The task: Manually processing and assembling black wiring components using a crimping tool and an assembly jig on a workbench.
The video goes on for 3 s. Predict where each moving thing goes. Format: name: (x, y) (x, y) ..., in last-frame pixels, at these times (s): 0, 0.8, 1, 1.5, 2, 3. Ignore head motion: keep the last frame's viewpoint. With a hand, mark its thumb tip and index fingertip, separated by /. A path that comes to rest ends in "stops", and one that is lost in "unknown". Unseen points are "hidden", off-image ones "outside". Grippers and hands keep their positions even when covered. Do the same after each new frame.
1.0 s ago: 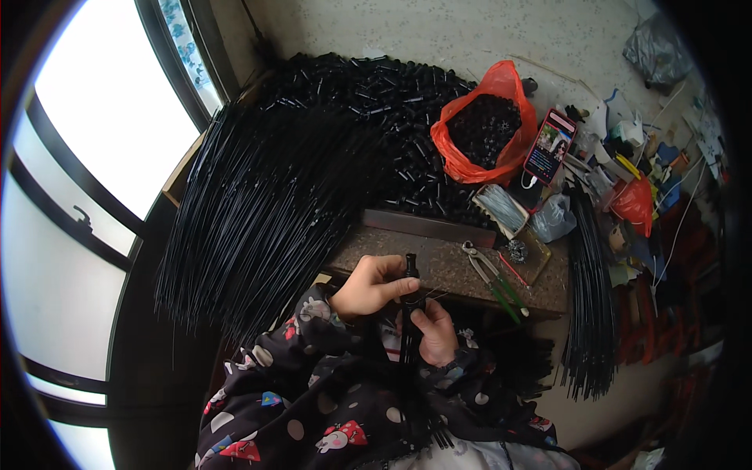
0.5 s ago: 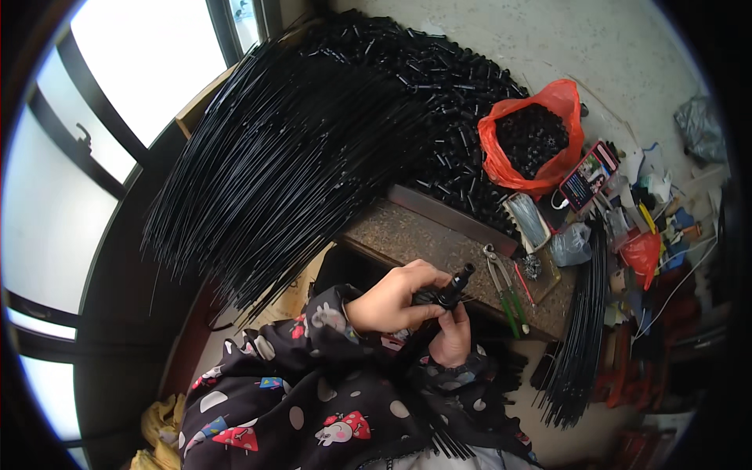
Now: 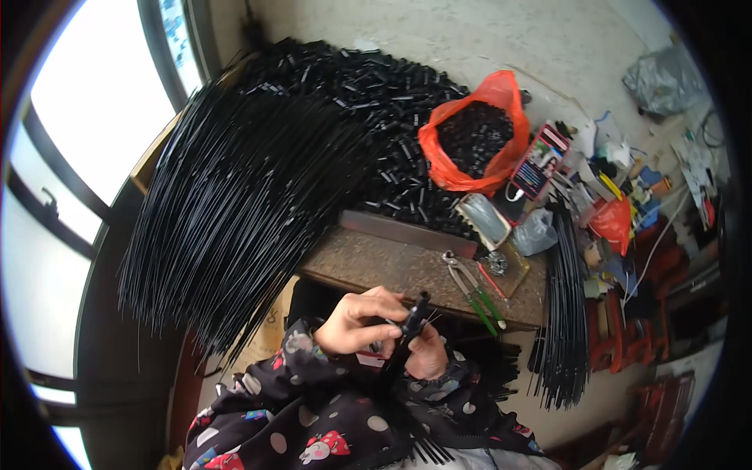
bundle of black ribs with plastic hub: (405, 338) (394, 357) (407, 332) (398, 348) (413, 300) (382, 308)
left hand: (396, 333)/(405, 321) (390, 347)/(407, 329) (401, 329)/(402, 317) (395, 343)/(402, 333) (418, 316)/(417, 283) (386, 331)/(399, 298)
right hand: (415, 339)/(396, 323) (401, 354)/(390, 342) (408, 334)/(406, 327) (401, 346)/(394, 335) (413, 310)/(418, 301) (385, 328)/(395, 314)

